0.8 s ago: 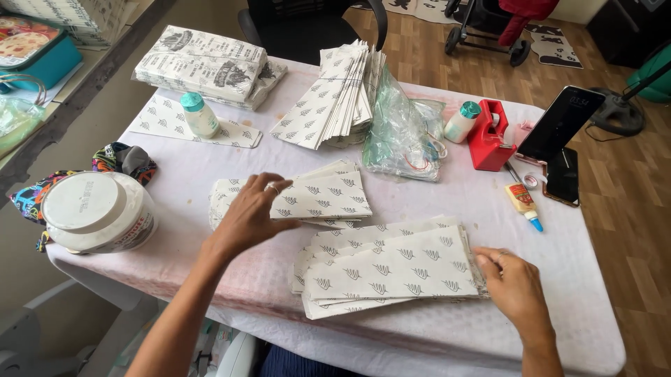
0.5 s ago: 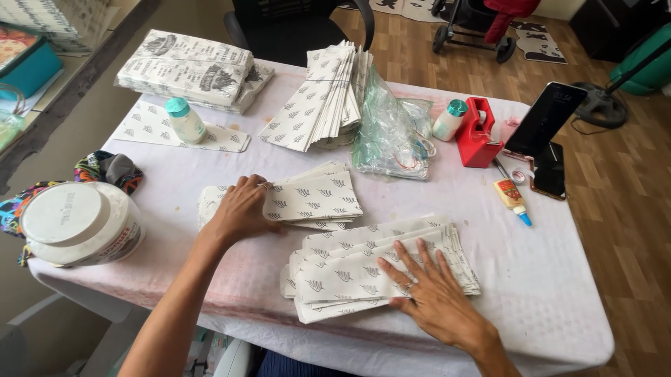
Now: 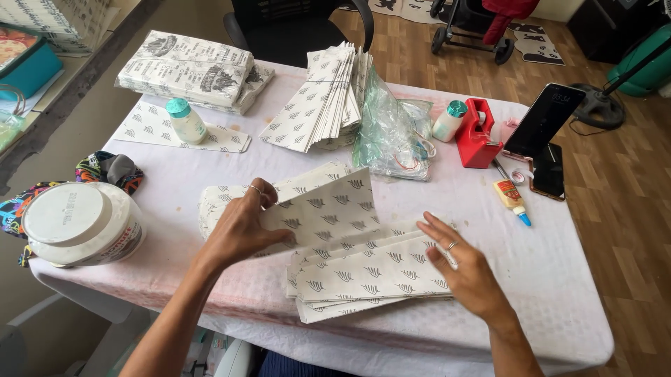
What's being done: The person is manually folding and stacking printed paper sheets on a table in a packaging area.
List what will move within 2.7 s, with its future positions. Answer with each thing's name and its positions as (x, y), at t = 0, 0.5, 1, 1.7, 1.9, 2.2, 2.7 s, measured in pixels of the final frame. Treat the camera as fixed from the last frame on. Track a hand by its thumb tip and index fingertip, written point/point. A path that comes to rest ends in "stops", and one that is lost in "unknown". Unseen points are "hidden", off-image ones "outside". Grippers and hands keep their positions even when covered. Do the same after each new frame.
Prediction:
folded leaf-print paper sheet: (309, 213) (364, 251) (358, 251) (284, 286) (211, 259) (296, 268) (374, 280)
folded leaf-print paper sheet: hidden hidden (414, 263) (401, 258) (385, 257) (392, 241) (392, 241)
left hand: (290, 238)/(272, 204) (334, 300)/(334, 233) (331, 279)/(336, 232) (251, 327)/(254, 276) (162, 331)/(147, 270) (241, 318)/(244, 262) (338, 322)/(343, 258)
right hand: (427, 252)/(418, 225) (423, 241)/(428, 222) (450, 234)/(437, 223) (451, 251)/(454, 245) (452, 263)/(451, 250) (463, 240)/(458, 234) (443, 276)/(445, 256)

